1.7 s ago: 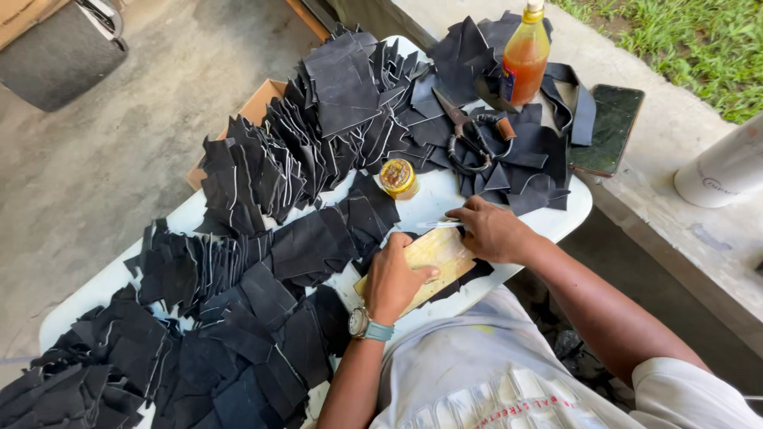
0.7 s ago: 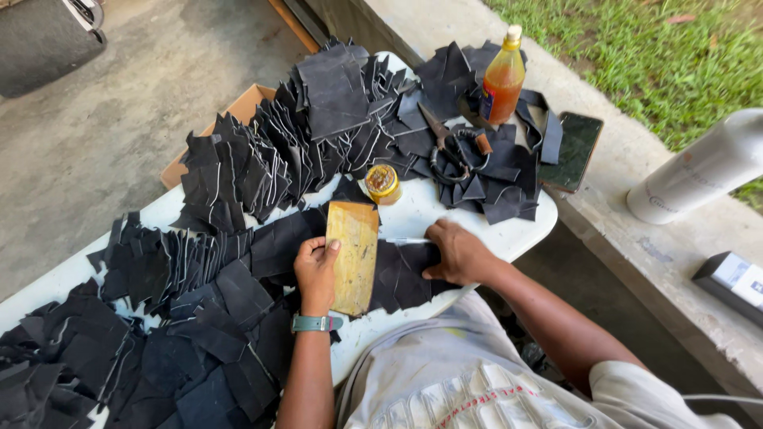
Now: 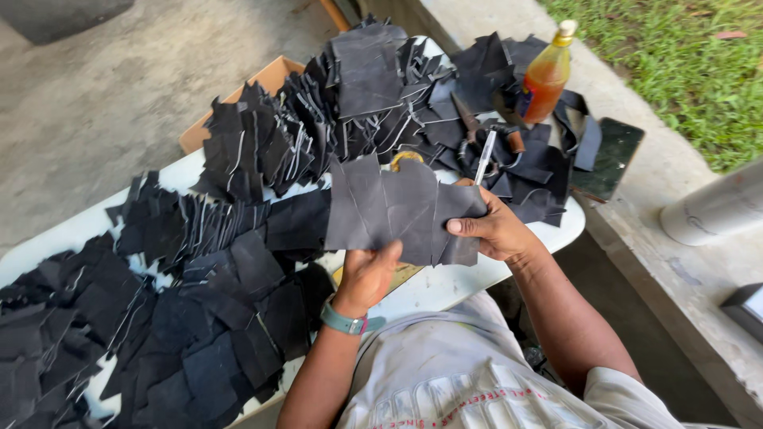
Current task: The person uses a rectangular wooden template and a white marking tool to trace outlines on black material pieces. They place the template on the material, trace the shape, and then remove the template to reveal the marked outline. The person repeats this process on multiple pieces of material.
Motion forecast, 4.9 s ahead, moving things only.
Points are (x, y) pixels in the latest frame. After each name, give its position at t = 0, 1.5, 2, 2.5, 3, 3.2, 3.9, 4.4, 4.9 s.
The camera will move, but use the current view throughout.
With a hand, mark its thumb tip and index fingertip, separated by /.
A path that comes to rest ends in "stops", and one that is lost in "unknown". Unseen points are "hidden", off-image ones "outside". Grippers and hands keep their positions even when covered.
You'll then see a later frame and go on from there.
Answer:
yellow rectangular wooden template: (403, 274) (403, 274) (403, 274) (403, 274) (403, 274) (403, 274) (403, 274) (403, 274) (351, 264)
white marking pen: (485, 158) (468, 178) (452, 202) (443, 200) (421, 200) stops
black leather patchwork panel: (403, 214) (376, 222) (350, 229) (346, 223) (346, 106) (365, 66) (366, 114) hidden hidden
black leather patchwork panel with narrow end strip: hidden hidden hidden hidden (296, 291) (296, 291) (296, 291) (296, 291) (267, 295)
left hand: (393, 251)/(397, 222) (321, 257)/(354, 222) (348, 240)/(343, 231) (337, 231)/(325, 212) (316, 115)/(296, 92) (330, 48)/(299, 23) (345, 272)/(338, 258) (307, 230)/(308, 218) (334, 324)/(311, 305)
right hand: (452, 227)/(449, 193) (450, 224)/(443, 198) (466, 222)/(452, 203) (469, 220)/(461, 197) (470, 220)/(459, 205) (471, 220)/(461, 204) (451, 208)/(448, 200) (425, 223)/(424, 213) (360, 299)/(355, 282)

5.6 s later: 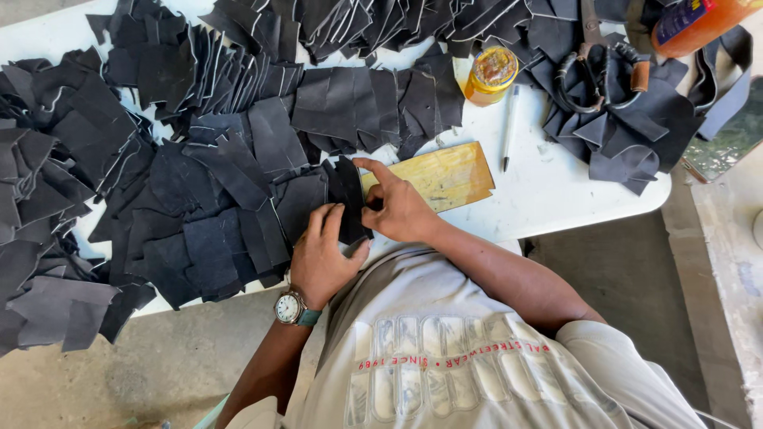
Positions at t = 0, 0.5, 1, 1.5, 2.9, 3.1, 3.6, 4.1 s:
yellow rectangular wooden template: (434, 179) (434, 179) (434, 179) (446, 174) (536, 102) (524, 100) (431, 183) (422, 200)
black leather patchwork panel with narrow end strip: (347, 200) (431, 171) (395, 179) (372, 194) (427, 193) (427, 195) (424, 224) (424, 224)
left hand: (367, 242)/(340, 203) (363, 222)/(346, 200) (393, 195)/(382, 167) (332, 200)/(331, 175) (363, 187)/(363, 180) (369, 195)/(364, 179) (370, 191)/(370, 184) (368, 207)/(358, 204)
right hand: (368, 215)/(358, 160) (464, 196)/(459, 126) (430, 212)/(449, 129) (460, 189)/(481, 141) (604, 134)/(638, 107) (597, 129)/(623, 102) (486, 169)/(487, 145) (505, 181)/(503, 150)

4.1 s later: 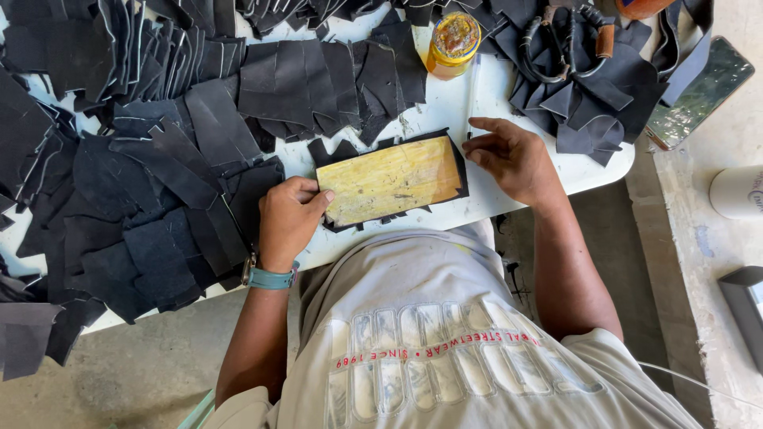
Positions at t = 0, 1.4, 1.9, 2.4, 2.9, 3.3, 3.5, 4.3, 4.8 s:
yellow rectangular wooden template: (389, 180) (389, 178) (391, 182) (386, 178) (381, 174) (400, 151) (416, 125) (409, 104) (409, 104)
black leather patchwork panel with narrow end strip: (391, 216) (391, 216) (391, 216) (391, 216) (391, 216) (391, 216) (397, 186) (404, 184) (409, 174)
left hand: (330, 192)/(319, 188) (331, 209)/(309, 157) (330, 211)/(311, 162) (329, 207)/(308, 158) (330, 205)/(309, 156) (328, 188)/(308, 165) (350, 194)/(320, 167) (367, 205)/(367, 184) (368, 178)/(371, 155)
right hand: (474, 156)/(471, 122) (464, 178)/(464, 140) (478, 150)/(479, 130) (444, 181)/(446, 141) (425, 172)/(434, 115) (441, 146)/(465, 129) (452, 122)/(477, 111) (445, 184)/(461, 100) (400, 161)/(395, 135)

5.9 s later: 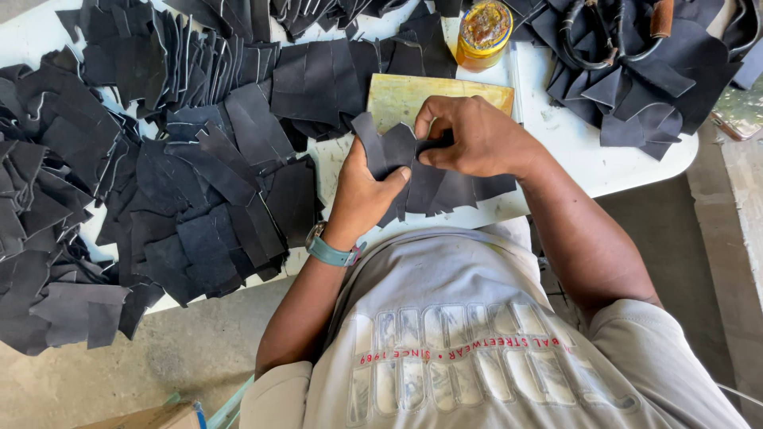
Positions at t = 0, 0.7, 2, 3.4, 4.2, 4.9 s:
black leather patchwork panel with narrow end strip: (429, 173) (461, 119) (470, 107) (475, 97) (506, 91) (518, 99)
left hand: (406, 171)/(387, 126) (423, 131)/(403, 91) (443, 143)/(429, 97) (439, 164)/(422, 112) (448, 154)/(438, 105) (450, 163)/(439, 121)
right hand: (425, 162)/(427, 136) (459, 185)/(458, 125) (454, 140)/(464, 113) (463, 164)/(465, 146) (467, 156)/(469, 140) (467, 163)/(475, 138)

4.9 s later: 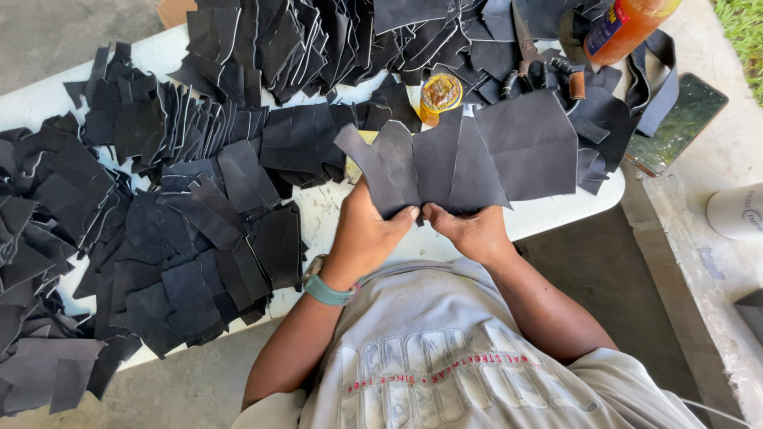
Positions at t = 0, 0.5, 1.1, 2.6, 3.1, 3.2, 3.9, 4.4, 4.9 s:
black leather patchwork panel with narrow end strip: (459, 155) (446, 179) (380, 212) (379, 215) (385, 219) (385, 217) (384, 219) (381, 220) (378, 219)
left hand: (412, 209)/(400, 175) (410, 192)/(406, 186) (366, 215)/(343, 182) (368, 230)/(353, 187) stops
right hand: (428, 209)/(434, 187) (423, 201)/(427, 183) (415, 278)/(411, 270) (389, 234)/(387, 234) (390, 219)/(386, 217) (386, 218)/(385, 221) (382, 212)/(382, 216) (388, 223)/(384, 224) (388, 256)/(379, 236)

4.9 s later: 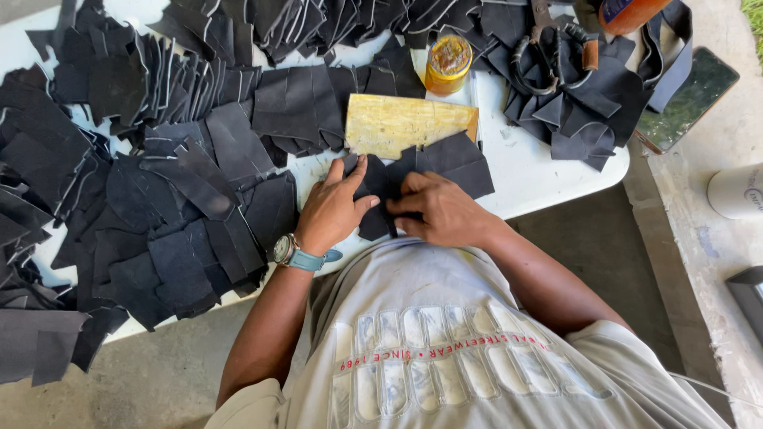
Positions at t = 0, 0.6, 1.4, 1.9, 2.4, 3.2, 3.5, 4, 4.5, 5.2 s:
yellow rectangular wooden template: (410, 124) (424, 127) (394, 69) (414, 184) stops
white marking pen: (475, 95) (475, 95) (571, 124) (526, 184) (528, 182) (513, 178) (502, 186) stops
black leather patchwork panel with narrow end strip: (414, 182) (419, 224) stops
left hand: (375, 202)/(363, 155) (392, 141)/(360, 106) (343, 109)/(311, 81) (367, 191)/(357, 165) (369, 193)/(360, 167) (375, 197)/(363, 168) (344, 185)/(331, 149) (362, 199)/(347, 172) stops
right hand: (399, 228)/(390, 207) (493, 146)/(500, 121) (531, 152)/(536, 139) (499, 196)/(505, 184) (497, 194)/(508, 183) (483, 193)/(494, 175) (477, 198)/(485, 178) (480, 197)/(495, 171) (481, 196)/(496, 175) (485, 197)/(485, 180)

